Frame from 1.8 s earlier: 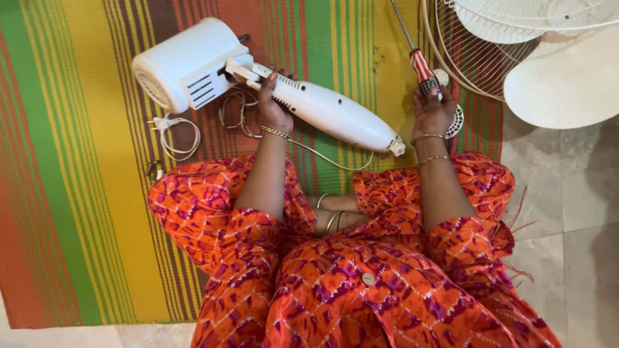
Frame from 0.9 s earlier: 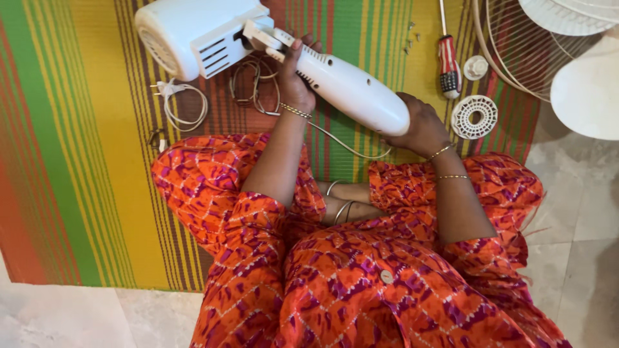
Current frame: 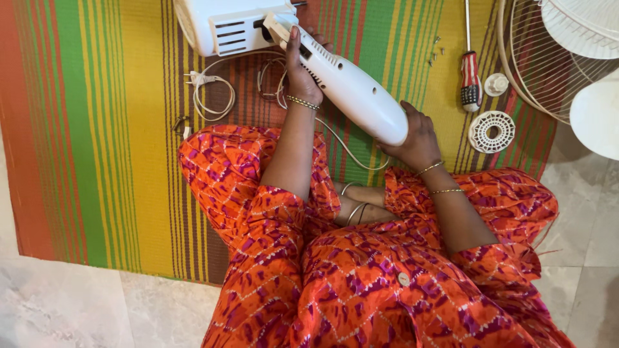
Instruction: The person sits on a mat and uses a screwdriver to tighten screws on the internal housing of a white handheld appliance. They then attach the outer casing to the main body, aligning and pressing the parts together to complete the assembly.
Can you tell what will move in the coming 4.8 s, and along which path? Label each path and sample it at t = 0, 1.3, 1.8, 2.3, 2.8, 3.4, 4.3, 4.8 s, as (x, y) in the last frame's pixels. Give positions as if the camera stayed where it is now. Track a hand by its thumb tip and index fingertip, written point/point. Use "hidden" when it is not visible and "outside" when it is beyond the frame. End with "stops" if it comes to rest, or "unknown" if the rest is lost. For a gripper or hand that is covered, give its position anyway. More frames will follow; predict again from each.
white fan motor and stand housing: (308, 56) (320, 58) (317, 66) (312, 66) (306, 66) (301, 64) (295, 50) (298, 48)
left hand: (292, 34)/(312, 31) (341, 71)/(324, 67) (332, 79)/(328, 68) (322, 82)/(327, 72) (304, 74)/(315, 64) (255, 45)/(279, 28) (257, 37)/(271, 11) (262, 35)/(284, 19)
right hand: (380, 148)/(402, 104) (401, 127)/(396, 113) (394, 132)/(395, 106) (386, 144)/(389, 105) (385, 142)/(391, 100) (383, 142)/(389, 98) (375, 133)/(393, 84) (373, 131)/(389, 82)

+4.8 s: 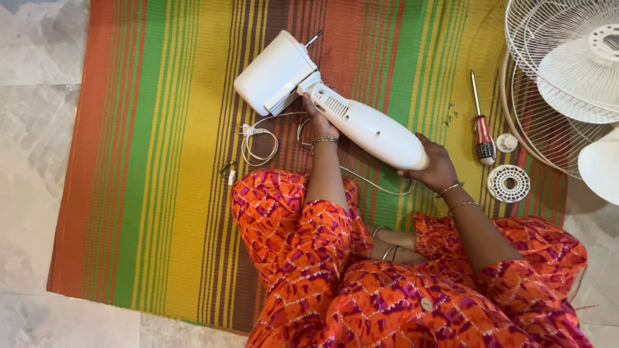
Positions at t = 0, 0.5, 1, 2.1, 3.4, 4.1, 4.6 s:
white fan motor and stand housing: (333, 106) (335, 102) (337, 106) (331, 108) (346, 108) (344, 103) (340, 106)
left hand: (303, 96)/(321, 85) (306, 89)/(324, 80) (305, 91)/(323, 81) (349, 106)/(327, 108) (396, 166)/(394, 116) (380, 169)/(400, 143) (379, 172)/(397, 145)
right hand: (397, 176)/(410, 136) (399, 179)/(411, 143) (400, 179)/(412, 144) (402, 192)/(412, 169) (409, 190)/(412, 174) (411, 189)/(413, 172) (444, 135)/(447, 128)

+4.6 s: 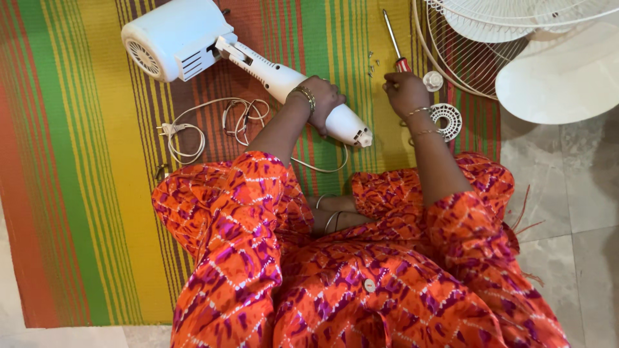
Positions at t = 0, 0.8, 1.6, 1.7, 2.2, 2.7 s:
red-striped screwdriver: (400, 62) (400, 62) (400, 62) (400, 62) (406, 70) (421, 68)
small metal screw: (369, 73) (372, 110) (362, 129) (362, 130) hidden hidden
right hand: (383, 86)/(386, 78) (374, 112)/(377, 108) (366, 134)/(364, 127) (365, 133)/(364, 127) (387, 109)/(395, 98) (420, 82)/(438, 76)

